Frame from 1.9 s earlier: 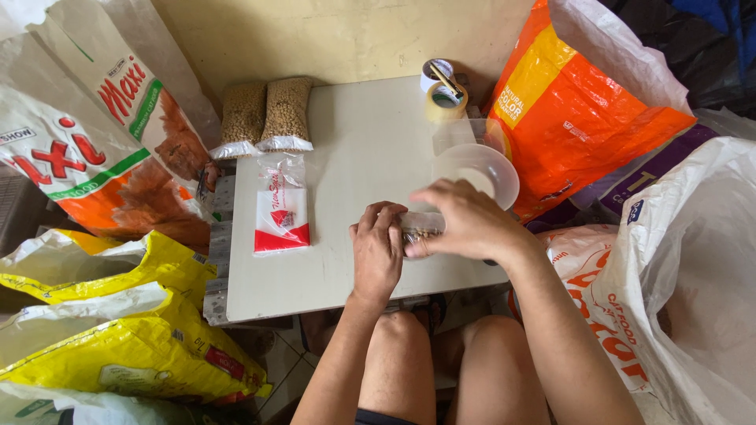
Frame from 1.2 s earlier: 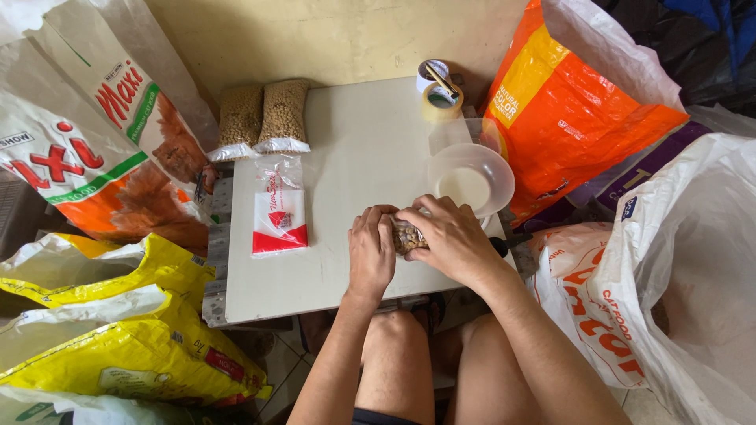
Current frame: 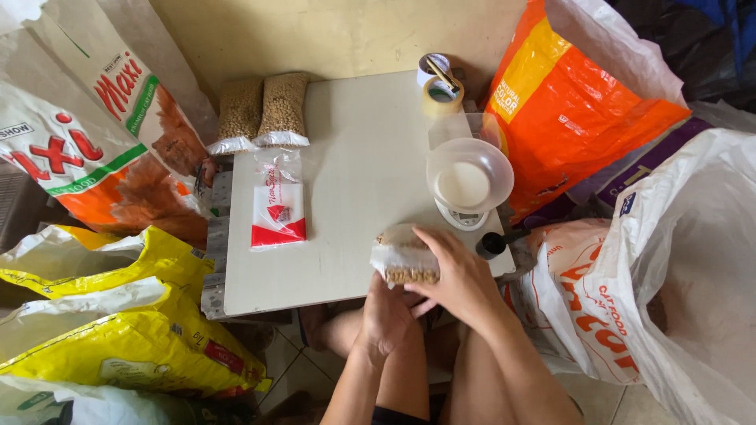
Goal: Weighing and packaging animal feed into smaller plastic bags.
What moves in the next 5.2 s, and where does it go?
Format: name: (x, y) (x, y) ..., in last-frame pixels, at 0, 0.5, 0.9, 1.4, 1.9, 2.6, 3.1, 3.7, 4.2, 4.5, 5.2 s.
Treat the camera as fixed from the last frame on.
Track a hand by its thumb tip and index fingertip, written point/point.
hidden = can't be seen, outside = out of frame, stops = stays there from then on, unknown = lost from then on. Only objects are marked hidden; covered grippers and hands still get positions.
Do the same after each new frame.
small clear bag of kibble: (404, 254) (403, 268) (401, 256) (383, 183) (330, 99) stops
left hand: (384, 263)/(410, 255) (378, 272)/(413, 263) (377, 259)/(411, 248) (342, 176)/(382, 181) (314, 199)/(333, 186) (326, 205)/(350, 195) (312, 184)/(323, 169) (369, 173)/(366, 154) (431, 180)/(418, 167) (424, 168)/(415, 174) (418, 155)/(420, 165)
right hand: (408, 288)/(415, 229) (409, 291)/(421, 247) (415, 265)/(417, 230) (349, 189)/(394, 136) (309, 90)/(335, 65) (302, 101)/(326, 74) (299, 108)/(307, 88) (367, 229)/(379, 172) (443, 242)/(443, 210) (583, 148)/(574, 154) (541, 145)/(532, 168)

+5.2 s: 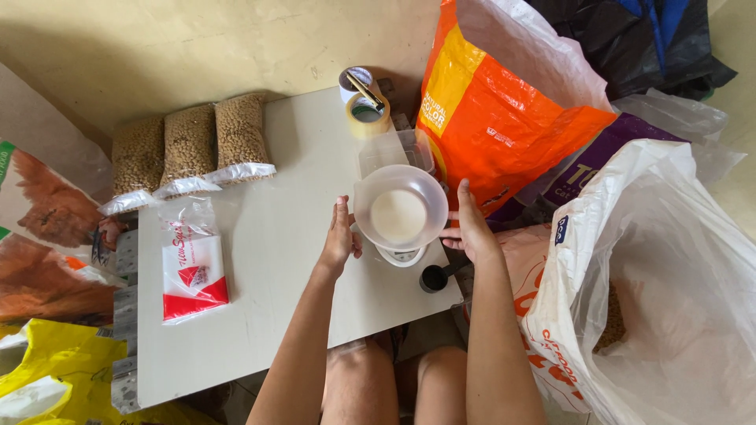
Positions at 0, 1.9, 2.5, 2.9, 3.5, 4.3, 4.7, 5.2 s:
clear rectangular plastic container: (396, 155) (580, 88) (684, 306) (599, 273) (621, 298) (654, 307) (736, 372) (503, 276)
left hand: (338, 198)/(348, 201) outside (589, 369)/(620, 361) (562, 367)/(571, 378) (600, 401)/(576, 386) (616, 420)/(628, 390) outside/(544, 396) (353, 408)/(357, 368)
right hand: (469, 176)/(468, 193) (675, 69)/(676, 63) (719, 318)/(701, 324) (603, 275)/(597, 271) (603, 298)/(608, 271) (675, 318)/(691, 296) outside (557, 314)/(597, 285)

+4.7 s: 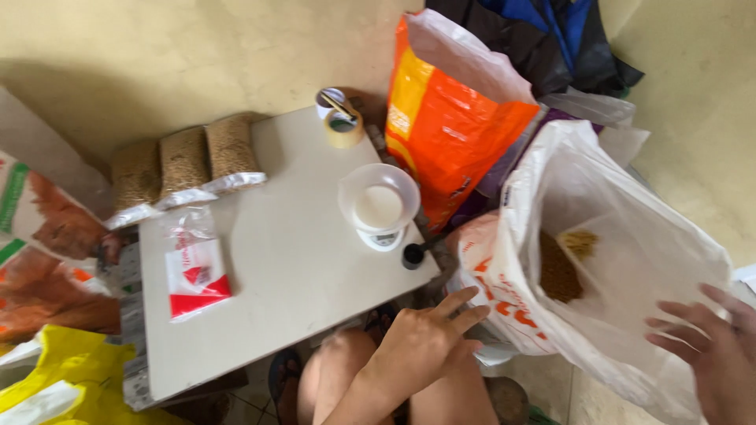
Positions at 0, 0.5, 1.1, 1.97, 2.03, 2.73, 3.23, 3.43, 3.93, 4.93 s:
clear rectangular plastic container: (626, 283) (454, 220) (364, 209) hidden hidden (554, 230) (566, 240) (584, 251) (635, 253) (395, 197)
left hand: (477, 348)/(485, 310) (342, 350)/(343, 320) (337, 344)/(332, 321) (452, 361)/(451, 331) (474, 355)/(478, 324) (513, 295)/(533, 299) (550, 328)/(569, 303) (531, 325)/(540, 301) (397, 308)/(404, 284) (395, 266)/(378, 228)
right hand: (694, 308)/(700, 289) (485, 245)/(512, 223) (385, 228)/(388, 193) unknown

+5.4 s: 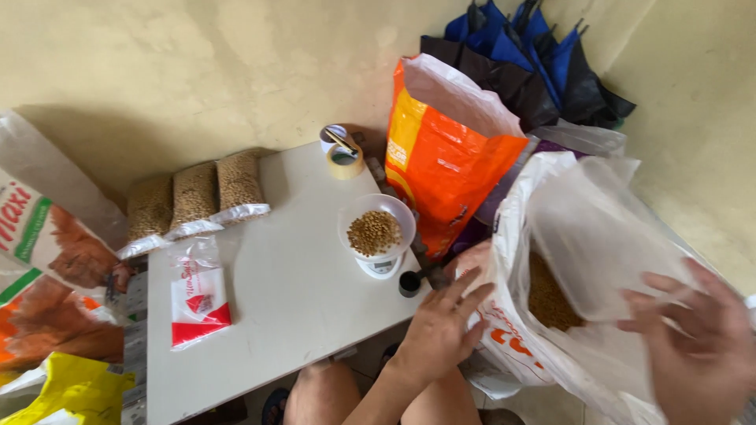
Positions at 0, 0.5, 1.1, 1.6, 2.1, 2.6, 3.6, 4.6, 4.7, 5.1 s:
clear rectangular plastic container: (605, 242) (580, 282) (540, 269) (554, 281) (631, 301) (463, 222) (388, 216) (561, 272) (557, 273) (545, 288)
left hand: (486, 320)/(490, 285) (515, 334)/(540, 330) (505, 340)/(517, 342) (500, 343)/(521, 341) (523, 353)/(543, 326) (435, 321)/(433, 290) (412, 300)/(404, 267) (508, 340)/(518, 344) (506, 342)/(517, 345) (506, 340)/(522, 342)
right hand: (630, 303)/(679, 265) (582, 291)/(590, 262) (540, 286)/(536, 259) (577, 289)/(592, 279) (677, 340)/(679, 326) (497, 254)/(515, 227) (404, 257)/(409, 221) (567, 286)/(568, 268) (564, 288)/(562, 274) (552, 283)/(559, 273)

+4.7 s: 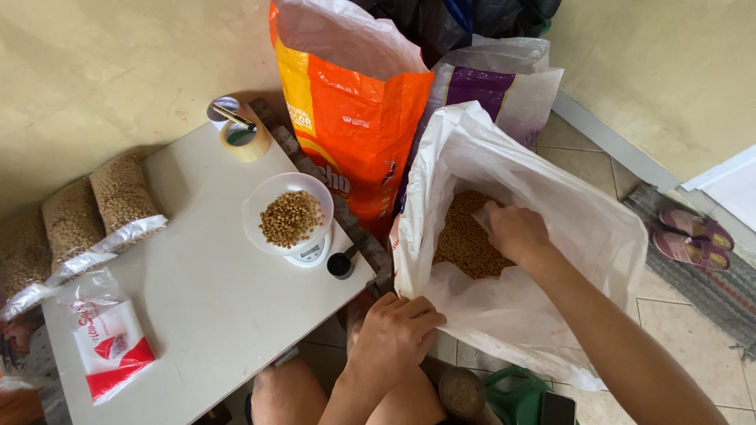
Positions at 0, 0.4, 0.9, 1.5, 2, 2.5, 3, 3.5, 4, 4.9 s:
clear rectangular plastic container: (486, 220) (474, 240) (481, 242) (531, 242) (289, 222) (282, 214) (281, 211) (547, 228) (478, 220) (477, 237)
left hand: (428, 321)/(437, 325) (427, 319)/(443, 320) (441, 338)/(454, 311) (359, 337)/(366, 329) (292, 301)/(279, 269) (294, 294)/(281, 265) (314, 308)/(308, 274) (418, 323)/(432, 287) (422, 307)/(432, 309) (429, 330)/(441, 310)
right hand: (494, 234)/(491, 219) (478, 235)/(487, 220) (510, 251)/(531, 232) (576, 282)/(584, 259) (315, 236)/(334, 191) (300, 238)/(287, 198) (330, 261)/(322, 223) (584, 275)/(619, 227) (488, 235)/(481, 214) (499, 242)/(512, 223)

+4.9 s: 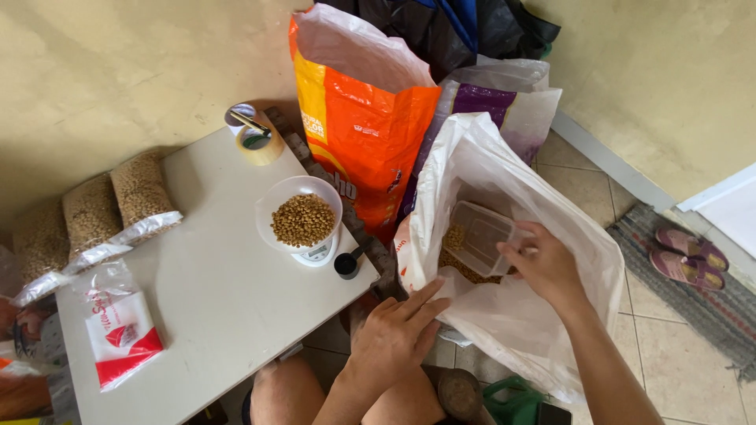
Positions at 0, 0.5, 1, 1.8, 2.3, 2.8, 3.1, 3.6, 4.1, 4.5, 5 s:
clear rectangular plastic container: (478, 238) (541, 248) (339, 200) (282, 206) (427, 199) (483, 233) (478, 228) (471, 239) (502, 237) (535, 242) (309, 210)
left hand: (432, 320)/(445, 302) (338, 338)/(343, 311) (308, 283)/(285, 249) (302, 284)/(284, 252) (370, 289)/(369, 263) (429, 299)/(443, 299) (415, 304)/(432, 310) (425, 308)/(443, 314) (430, 315)/(447, 300) (361, 299)/(359, 279) (306, 282)/(281, 251)
right hand: (499, 243)/(511, 227) (576, 284)/(586, 266) (378, 235)/(403, 198) (298, 235)/(291, 199) (453, 262)/(487, 214) (490, 248)/(494, 214) (481, 238)/(488, 216) (481, 240)/(490, 221) (542, 259)/(555, 240) (575, 283)/(583, 262) (338, 238)/(351, 197)

